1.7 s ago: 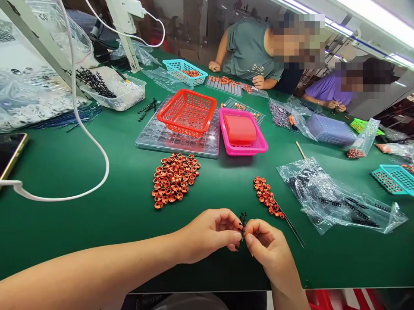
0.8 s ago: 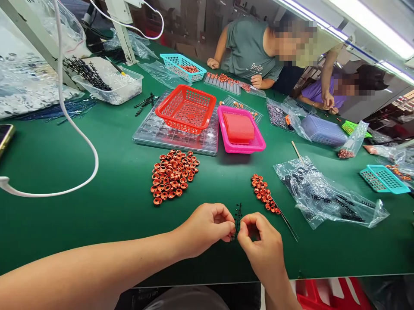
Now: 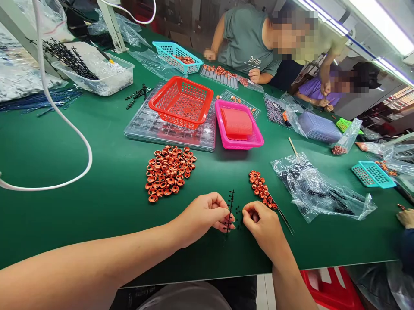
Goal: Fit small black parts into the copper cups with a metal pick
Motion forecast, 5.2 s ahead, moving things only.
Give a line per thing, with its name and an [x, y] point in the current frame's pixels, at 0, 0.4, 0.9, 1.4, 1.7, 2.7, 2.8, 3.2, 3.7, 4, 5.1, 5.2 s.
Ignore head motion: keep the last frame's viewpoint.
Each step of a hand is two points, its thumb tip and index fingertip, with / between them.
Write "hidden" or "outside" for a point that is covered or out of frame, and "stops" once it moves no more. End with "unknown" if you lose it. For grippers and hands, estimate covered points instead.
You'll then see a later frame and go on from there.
black plastic sprue with small parts: [230, 214] [234, 211] [237, 212] [238, 212] [235, 213] [233, 209] [235, 210] [236, 212] [232, 212] [229, 210] [229, 206] [229, 207]
left hand: [232, 213]/[226, 212] [236, 211]/[230, 212] [241, 215]/[234, 214] [239, 226]/[236, 222] [240, 223]/[235, 222] [238, 218]/[233, 217] [239, 220]/[234, 218] [239, 222]/[235, 221] [236, 223]/[232, 220] [235, 221]/[230, 220] [235, 216]/[230, 216] [234, 215]/[230, 216]
right hand: [246, 212]/[245, 215] [249, 215]/[245, 215] [241, 225]/[241, 230] [242, 224]/[242, 230] [241, 223]/[238, 226] [253, 214]/[252, 218] [249, 220]/[247, 224] [240, 225]/[240, 231] [240, 225]/[239, 230] [239, 224]/[236, 231] [249, 212]/[248, 216] [249, 211]/[248, 216]

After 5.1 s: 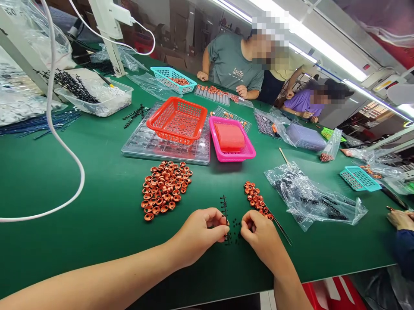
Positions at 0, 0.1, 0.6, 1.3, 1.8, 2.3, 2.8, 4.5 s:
black plastic sprue with small parts: [226, 220] [226, 220] [227, 218] [234, 216] [229, 218] [228, 214] [227, 214] hidden
left hand: [231, 229]/[227, 230] [231, 229]/[227, 229] [234, 228]/[228, 227] [236, 237]/[233, 230] [233, 233]/[227, 231] [232, 228]/[226, 227] [232, 227]/[226, 227] unknown
right hand: [246, 224]/[245, 228] [246, 223]/[245, 228] [245, 229]/[242, 230] [238, 234]/[238, 240] [236, 233]/[234, 239] [248, 221]/[247, 227] [246, 220]/[246, 224] unknown

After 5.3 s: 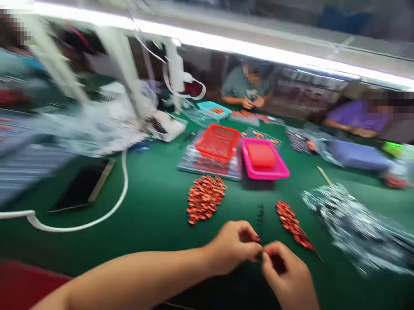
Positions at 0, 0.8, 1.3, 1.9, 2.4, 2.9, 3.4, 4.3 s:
left hand: [270, 255]/[262, 247] [271, 247]/[261, 244] [273, 249]/[263, 245] [271, 249]/[262, 246] [273, 248]/[263, 246] [272, 248]/[262, 246] [272, 247]/[263, 244] [264, 241]/[256, 241]
right hand: [268, 258]/[269, 270] [288, 254]/[289, 260] [287, 256]/[283, 257] [284, 254]/[282, 259] [287, 258]/[284, 262] [288, 257]/[284, 260] [272, 257]/[270, 264] [272, 248]/[269, 253]

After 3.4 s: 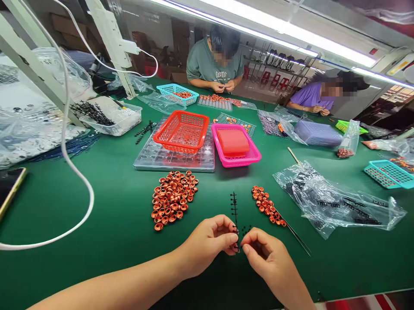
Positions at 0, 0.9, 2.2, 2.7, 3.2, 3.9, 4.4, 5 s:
black plastic sprue with small parts: [236, 221] [230, 219] [231, 240] [237, 247] [242, 252] [241, 254] [238, 252] [236, 264]
left hand: [244, 237]/[236, 235] [236, 231]/[229, 233] [243, 247]/[240, 249] [245, 246]/[239, 247] [249, 259]/[242, 260] [244, 261]/[239, 267] [238, 259]/[236, 263] [240, 266]/[236, 267]
right hand: [245, 245]/[244, 252] [245, 235]/[244, 240] [252, 263]/[250, 271] [252, 249]/[248, 245] [251, 241]/[249, 248] [249, 249]/[249, 254] [251, 251]/[248, 255] [255, 245]/[253, 249]

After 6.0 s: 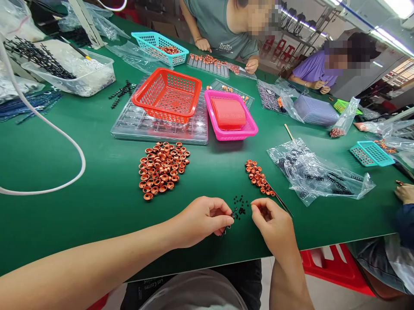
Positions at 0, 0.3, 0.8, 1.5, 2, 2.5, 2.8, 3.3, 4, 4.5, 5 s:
black plastic sprue with small parts: [229, 221] [233, 220] [232, 220] [229, 223] [227, 230] [233, 224] [233, 220] [231, 223] [230, 228] [233, 223] [230, 224]
right hand: [253, 208]/[251, 209] [242, 214]/[239, 217] [239, 217]/[238, 222] [249, 214]/[245, 218] [254, 211]/[253, 215] [243, 218]/[240, 221] [239, 220]/[238, 225] [239, 220]/[236, 226] [254, 217]/[253, 219] [239, 223]/[238, 227] [244, 219]/[242, 223]

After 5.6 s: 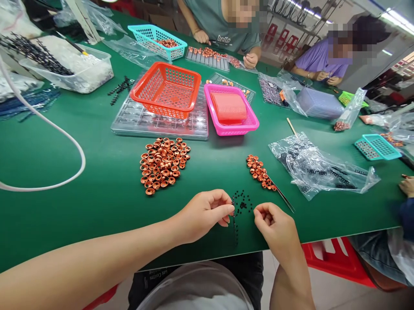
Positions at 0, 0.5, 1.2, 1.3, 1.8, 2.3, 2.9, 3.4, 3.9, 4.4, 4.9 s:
black plastic sprue with small parts: [234, 220] [235, 219] [232, 212] [232, 213] [232, 214] [233, 220] [232, 218] [234, 219] [236, 214] [238, 208] [232, 209]
left hand: [237, 208]/[231, 211] [237, 212]/[233, 214] [237, 214]/[232, 216] [237, 214]/[231, 216] [236, 215]/[230, 216] [236, 217]/[231, 220] [237, 209]/[230, 211] [239, 211]/[233, 213] [239, 213]/[237, 213] [239, 222]/[237, 220] [235, 220]/[231, 220]
right hand: [256, 212]/[256, 215] [241, 220]/[240, 225] [240, 217]/[237, 223] [240, 217]/[236, 223] [239, 218]/[236, 223] [247, 215]/[245, 218] [256, 214]/[255, 218] [246, 222]/[243, 224] [243, 225]/[243, 230] [244, 221]/[242, 225] [247, 215]/[244, 217]

